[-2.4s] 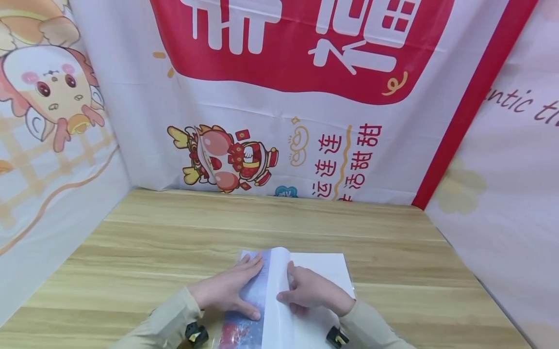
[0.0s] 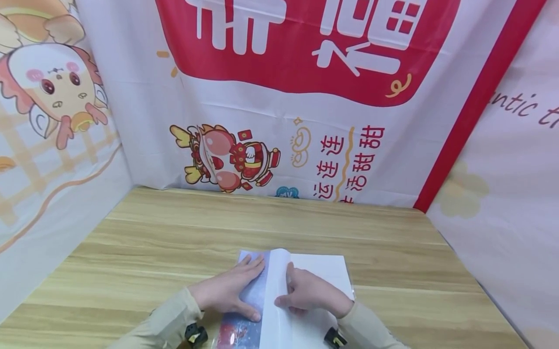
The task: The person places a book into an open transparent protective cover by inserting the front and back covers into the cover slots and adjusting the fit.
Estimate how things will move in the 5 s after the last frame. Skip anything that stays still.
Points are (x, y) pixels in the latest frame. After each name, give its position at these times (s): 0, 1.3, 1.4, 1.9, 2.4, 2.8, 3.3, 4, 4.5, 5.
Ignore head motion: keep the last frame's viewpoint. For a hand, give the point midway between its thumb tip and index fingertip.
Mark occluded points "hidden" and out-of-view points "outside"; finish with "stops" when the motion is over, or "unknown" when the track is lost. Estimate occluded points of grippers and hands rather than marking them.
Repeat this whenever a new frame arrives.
right hand: (278, 281) (280, 286) (280, 286) (280, 286) (279, 286) (278, 285) (304, 287) (338, 273) stops

